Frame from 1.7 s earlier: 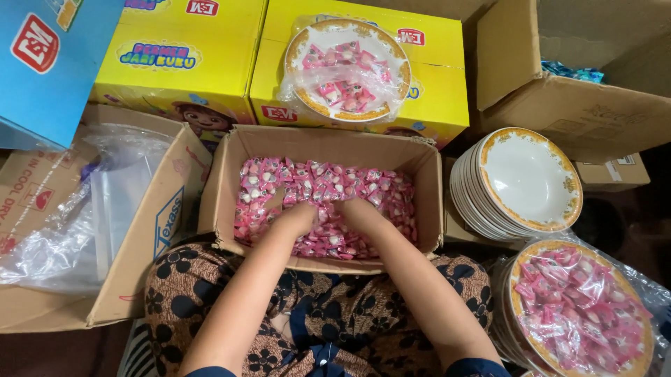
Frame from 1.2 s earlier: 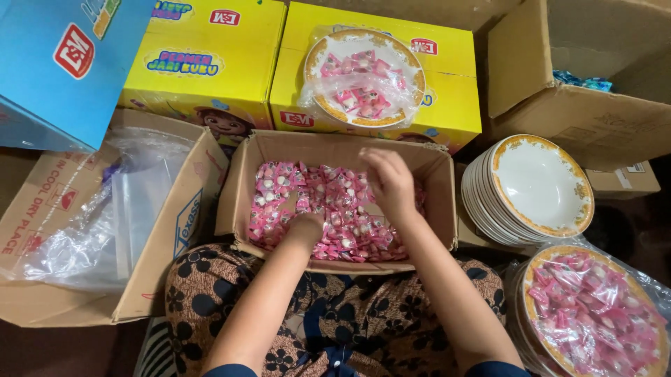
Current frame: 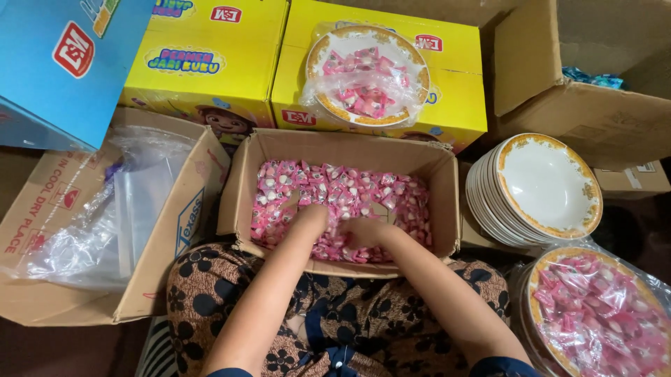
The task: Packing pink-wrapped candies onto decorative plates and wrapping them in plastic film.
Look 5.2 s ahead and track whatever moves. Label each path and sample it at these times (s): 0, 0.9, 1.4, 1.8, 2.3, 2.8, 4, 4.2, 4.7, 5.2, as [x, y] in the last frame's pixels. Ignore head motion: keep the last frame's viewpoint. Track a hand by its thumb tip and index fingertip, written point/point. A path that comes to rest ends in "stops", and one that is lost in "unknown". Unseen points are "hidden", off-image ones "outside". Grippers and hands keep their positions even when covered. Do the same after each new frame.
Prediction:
left hand: [320, 230]/[322, 228] [374, 113]/[373, 96] [400, 125]/[376, 105] [399, 142]/[395, 115] [316, 233]/[318, 218] [334, 233]/[333, 219] [330, 204]/[338, 200] [357, 187]/[370, 174] [362, 103]/[364, 102] [370, 178]/[372, 174]
right hand: [347, 250]/[339, 242] [348, 228]/[339, 224] [348, 228]/[339, 226] [346, 229]/[339, 226] [348, 228]/[341, 226] [365, 129]/[354, 111] [361, 258]/[355, 247] [347, 256]/[342, 249] [350, 254]/[342, 248] [352, 263]/[339, 247]

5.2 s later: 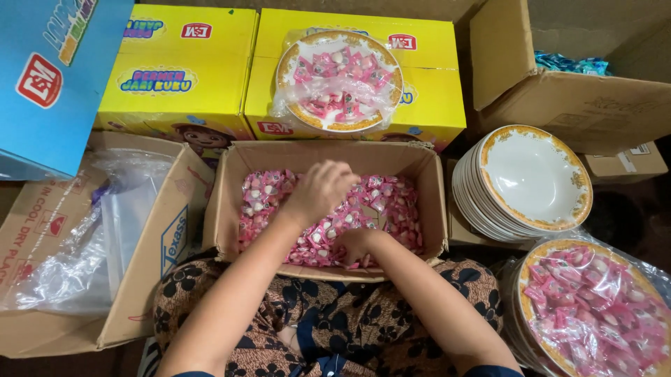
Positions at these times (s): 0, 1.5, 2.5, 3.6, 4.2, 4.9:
left hand: [352, 186]/[355, 181] [310, 259]/[312, 249] [312, 251]/[320, 248] [353, 114]/[365, 105] [350, 197]/[359, 183] [311, 235]/[328, 217]
right hand: [345, 270]/[332, 255] [346, 119]/[339, 97] [358, 243]/[363, 223] [355, 234]/[351, 233] [341, 245]/[335, 236] [343, 232]/[338, 227]

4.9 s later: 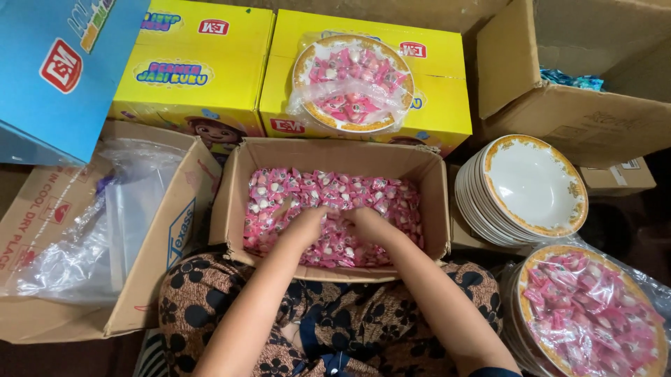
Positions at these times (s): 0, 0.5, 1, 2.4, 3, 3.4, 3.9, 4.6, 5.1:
handful of pink-wrapped candies: hidden hidden hidden hidden [344, 194] [360, 107] hidden hidden hidden
left hand: [317, 233]/[335, 216] [319, 232]/[329, 231] [322, 251]/[324, 247] [328, 236]/[329, 227] [343, 202]/[344, 195] [356, 111]/[355, 105] [374, 169]/[376, 163] [324, 239]/[332, 227] [327, 225]/[335, 214]
right hand: [348, 232]/[343, 227] [357, 120]/[343, 108] [328, 141]/[340, 106] [347, 260]/[338, 233] [332, 272]/[325, 255] [328, 264]/[327, 251] [334, 260]/[328, 252] [341, 242]/[330, 231] [346, 183]/[347, 157]

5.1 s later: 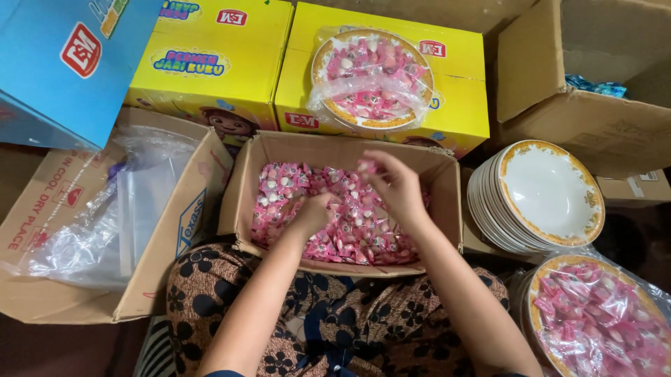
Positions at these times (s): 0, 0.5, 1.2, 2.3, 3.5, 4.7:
handful of pink-wrapped candies: [367, 168] [370, 104] hidden hidden hidden hidden
handful of pink-wrapped candies: [333, 206] [332, 212] hidden [381, 96] hidden hidden
left hand: [336, 221]/[344, 210] [334, 219]/[339, 214] [328, 233]/[328, 228] [387, 109]/[394, 106] [326, 233]/[336, 228] [337, 217]/[338, 218]
right hand: [359, 180]/[361, 153] [340, 140]/[359, 113] [348, 199]/[350, 194] [345, 251]/[338, 239] [351, 235]/[346, 229] [369, 233]/[370, 209]

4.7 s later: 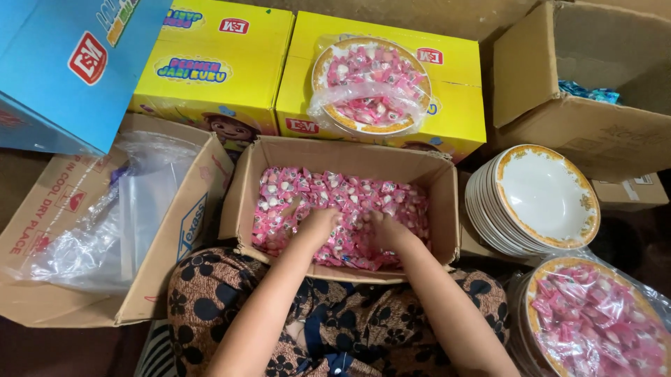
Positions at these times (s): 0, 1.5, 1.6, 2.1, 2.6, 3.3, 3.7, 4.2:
handful of pink-wrapped candies: hidden hidden hidden hidden [329, 209] [328, 204] [328, 203] [319, 193]
left hand: [339, 224]/[340, 224] [392, 124]/[396, 103] [388, 146]/[390, 133] [325, 268]/[318, 252] [329, 213]/[336, 199] [328, 208]/[330, 195] [328, 206]/[329, 195] [317, 196]/[317, 181]
right hand: [370, 239]/[371, 215] [361, 237]/[356, 230] [363, 236]/[356, 227] [363, 243]/[355, 234] [363, 224]/[359, 212] [360, 122]/[359, 110] [341, 128]/[353, 103] [348, 253]/[353, 228]

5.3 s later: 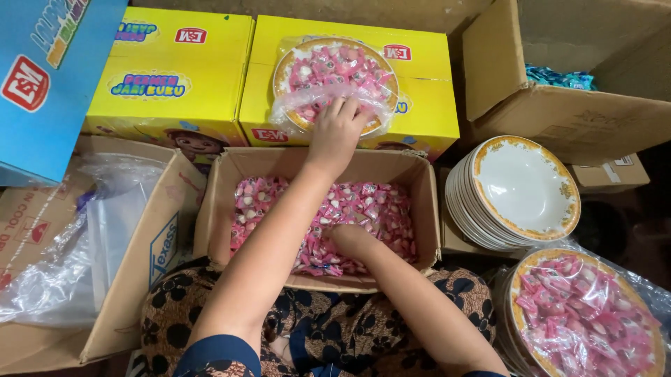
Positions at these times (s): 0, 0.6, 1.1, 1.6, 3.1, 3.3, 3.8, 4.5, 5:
left hand: [365, 116]/[362, 120] [317, 223]/[322, 209] [310, 246]/[304, 247] [314, 251]/[305, 249] [303, 257]/[300, 252] [300, 253]/[300, 246] [342, 157]/[341, 137] [332, 192]/[337, 180] [307, 266]/[310, 259]
right hand: [331, 244]/[323, 239] [337, 248]/[329, 248] [333, 253]/[326, 251] [330, 146]/[325, 146] [338, 275]/[330, 264] [335, 264]/[325, 258] [336, 248]/[328, 246] [344, 257]/[332, 247] [341, 264]/[334, 253]

